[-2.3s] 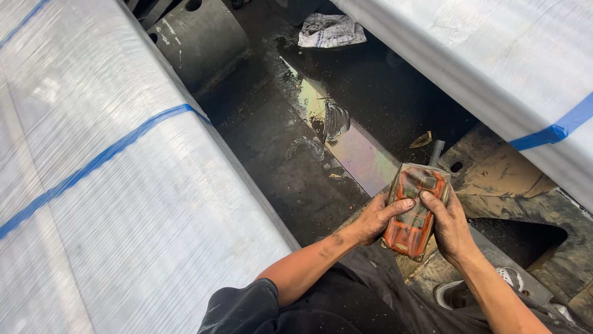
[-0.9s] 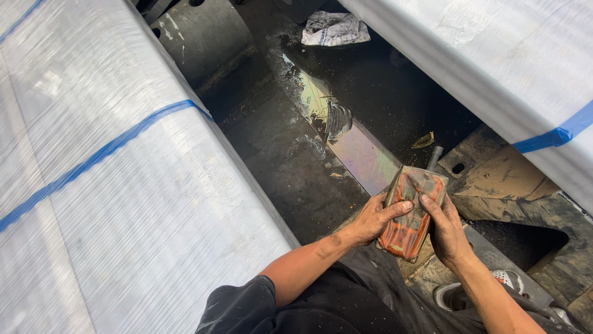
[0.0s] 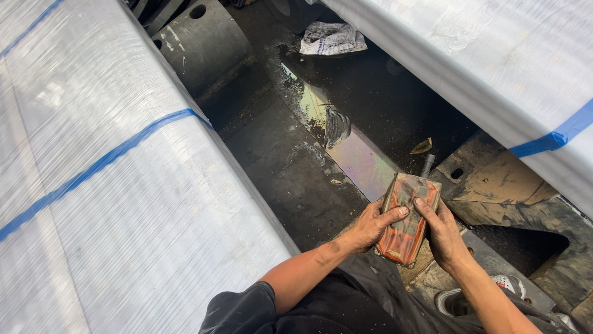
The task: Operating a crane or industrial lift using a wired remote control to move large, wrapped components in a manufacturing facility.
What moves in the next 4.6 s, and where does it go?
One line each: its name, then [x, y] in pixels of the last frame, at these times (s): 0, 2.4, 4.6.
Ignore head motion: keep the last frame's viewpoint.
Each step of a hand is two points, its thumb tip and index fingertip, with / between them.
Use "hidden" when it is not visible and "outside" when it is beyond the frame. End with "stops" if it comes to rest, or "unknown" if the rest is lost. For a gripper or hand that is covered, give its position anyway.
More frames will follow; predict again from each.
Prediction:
orange remote control in plastic cover: [408, 219] [255, 235] [249, 240]
left hand: [403, 211]/[407, 205] [247, 231]/[254, 231] [244, 235]/[249, 239]

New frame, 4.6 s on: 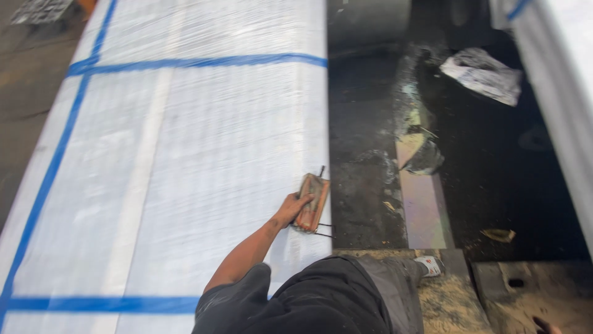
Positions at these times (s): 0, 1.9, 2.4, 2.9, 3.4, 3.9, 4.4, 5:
orange remote control in plastic cover: [311, 202] [305, 210] [318, 210] [456, 261] [542, 307] outside outside outside
left hand: [312, 196]/[309, 201] [310, 201]/[303, 208] [319, 201]/[316, 209] [458, 247]/[461, 252] [537, 318]/[529, 245] [446, 296]/[451, 292] [336, 235]/[342, 215] [331, 230]/[334, 210]

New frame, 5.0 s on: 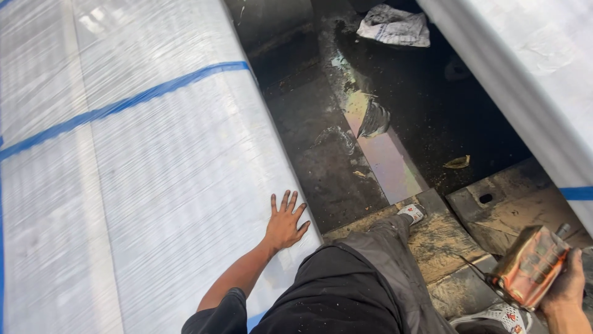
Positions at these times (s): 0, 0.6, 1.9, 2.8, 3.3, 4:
orange remote control in plastic cover: [530, 266] [523, 266] [532, 249] [537, 244] [540, 249] [538, 253]
right hand: [581, 250]/[550, 236] [562, 242]/[534, 238] outside/[564, 214] outside/[568, 214] outside/[570, 219] outside/[565, 219]

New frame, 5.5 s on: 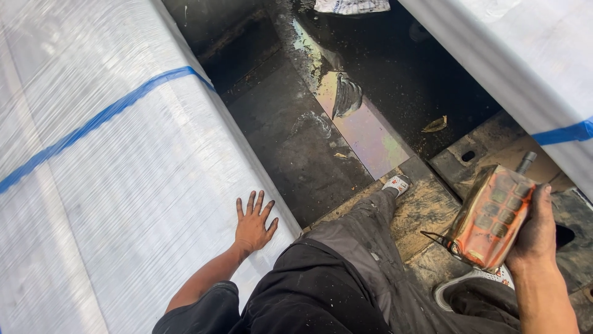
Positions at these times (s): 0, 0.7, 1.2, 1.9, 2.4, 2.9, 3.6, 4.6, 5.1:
orange remote control in plastic cover: [492, 217] [490, 220] [476, 225] [468, 271] [469, 302] [470, 327] hidden hidden hidden
left hand: [276, 220]/[272, 201] [277, 221]/[273, 202] [278, 222]/[273, 203] [318, 188]/[308, 170] unknown
right hand: [550, 189]/[514, 182] [547, 189]/[513, 182] [528, 191]/[490, 191] [514, 234]/[474, 227] outside [535, 314]/[503, 297] unknown

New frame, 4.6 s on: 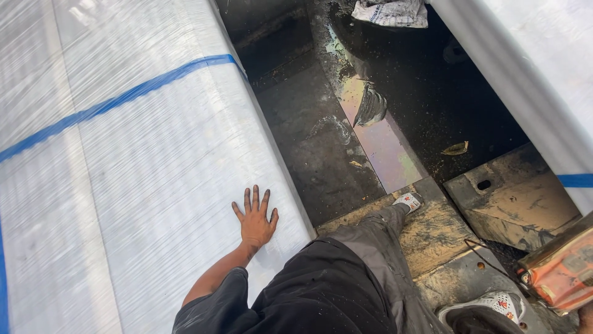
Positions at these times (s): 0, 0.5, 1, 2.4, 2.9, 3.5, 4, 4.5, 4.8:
orange remote control in plastic cover: hidden hidden [536, 264] [542, 264] [541, 256] [538, 256] [534, 253] stops

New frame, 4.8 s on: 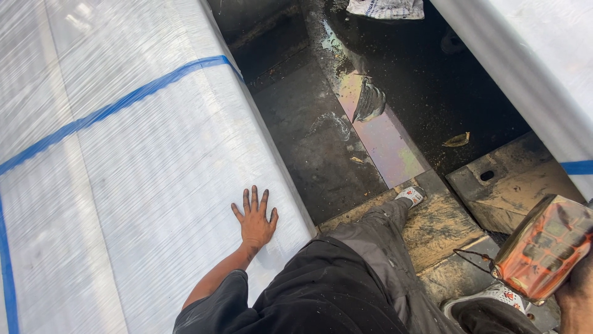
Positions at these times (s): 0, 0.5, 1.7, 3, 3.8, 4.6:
orange remote control in plastic cover: [544, 247] [544, 247] [543, 252] [539, 252] [536, 249] [526, 245]
right hand: outside/[563, 221] outside/[566, 217] outside/[572, 221] outside/[572, 221] outside/[564, 219] [590, 219]/[551, 209]

